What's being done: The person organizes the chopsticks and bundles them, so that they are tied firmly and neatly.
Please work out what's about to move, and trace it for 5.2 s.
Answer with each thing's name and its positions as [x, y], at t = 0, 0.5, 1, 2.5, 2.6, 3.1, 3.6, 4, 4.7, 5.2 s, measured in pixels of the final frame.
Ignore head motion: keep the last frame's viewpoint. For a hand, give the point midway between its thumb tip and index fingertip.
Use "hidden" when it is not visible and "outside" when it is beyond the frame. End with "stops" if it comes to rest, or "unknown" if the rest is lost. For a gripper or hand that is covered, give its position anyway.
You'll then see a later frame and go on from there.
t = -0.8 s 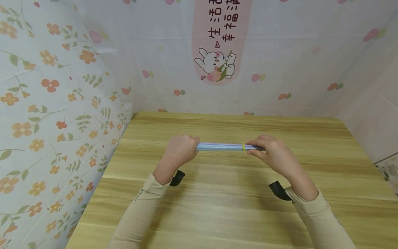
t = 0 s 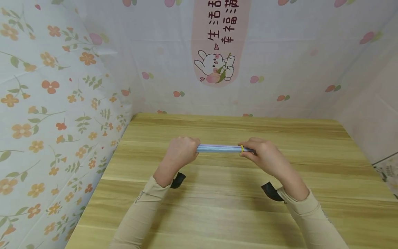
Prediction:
right hand: [241, 152] [236, 150] [238, 151] [240, 155] [240, 154] [233, 153] [229, 152] [233, 152] [237, 157] [233, 155]

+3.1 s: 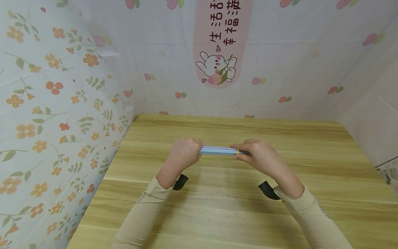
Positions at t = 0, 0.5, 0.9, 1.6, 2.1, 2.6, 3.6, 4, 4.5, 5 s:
right hand: [235, 154] [230, 153] [235, 153] [239, 158] [235, 156] [230, 153] [226, 153] [234, 153] [234, 155] [229, 155]

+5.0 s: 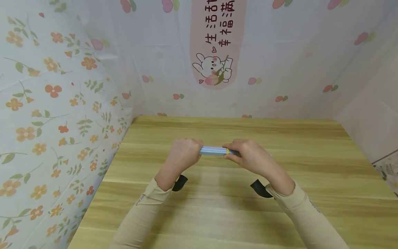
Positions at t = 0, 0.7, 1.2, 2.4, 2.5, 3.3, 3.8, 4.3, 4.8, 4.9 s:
right hand: [226, 154] [221, 153] [231, 153] [220, 151] [220, 150] [236, 153] [238, 153] [244, 154] [249, 155] [249, 156]

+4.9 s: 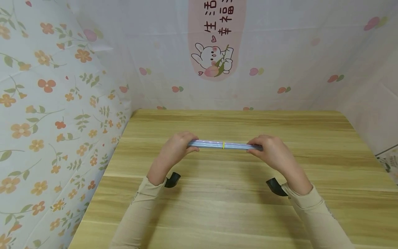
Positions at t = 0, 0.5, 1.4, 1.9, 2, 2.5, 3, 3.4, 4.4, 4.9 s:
bundle of blue chopsticks with a yellow band: [224, 145] [223, 148] [223, 154] [222, 157] [222, 157] [221, 159] [221, 160] [221, 161] stops
left hand: [200, 146] [200, 149] [202, 155] [202, 157] [202, 158] [202, 159] [202, 161] [202, 162] stops
right hand: [250, 150] [249, 152] [247, 158] [246, 160] [246, 161] [245, 162] [245, 163] stops

